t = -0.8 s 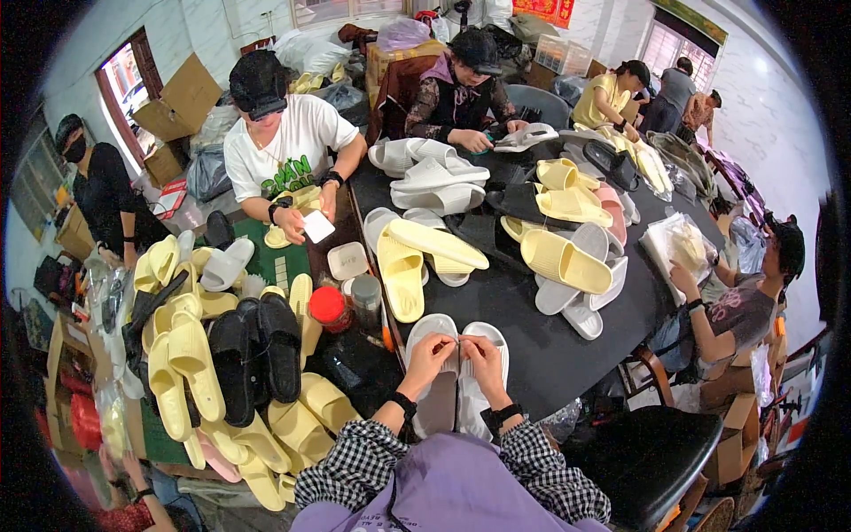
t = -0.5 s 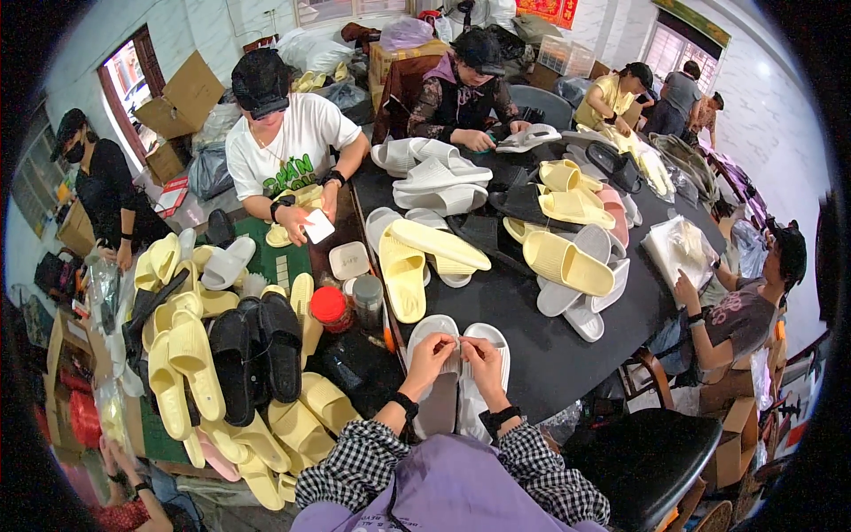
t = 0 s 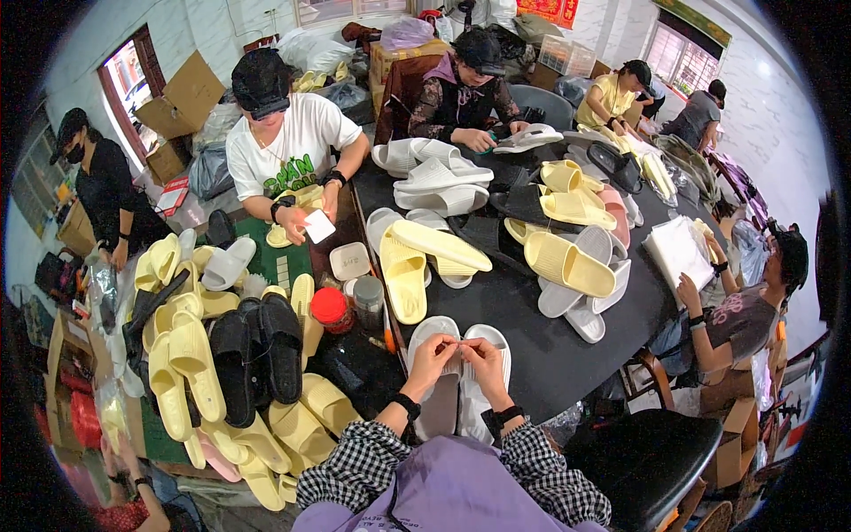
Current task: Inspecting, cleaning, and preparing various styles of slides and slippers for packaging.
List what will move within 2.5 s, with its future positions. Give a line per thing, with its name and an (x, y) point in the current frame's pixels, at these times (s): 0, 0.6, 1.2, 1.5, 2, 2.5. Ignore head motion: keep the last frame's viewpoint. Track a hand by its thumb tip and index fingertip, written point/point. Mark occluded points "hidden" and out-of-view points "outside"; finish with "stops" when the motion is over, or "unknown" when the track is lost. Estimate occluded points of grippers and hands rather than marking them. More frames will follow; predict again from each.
left hand: (455, 344)/(456, 344) (454, 347)/(455, 343) (453, 344)/(453, 342) (448, 344)/(447, 333) (449, 387)/(455, 371) (461, 417)/(472, 391)
right hand: (465, 346)/(461, 345) (463, 346)/(459, 345) (466, 345)/(461, 343) (474, 341)/(470, 340) (558, 325)/(553, 321) (669, 387)/(669, 383)

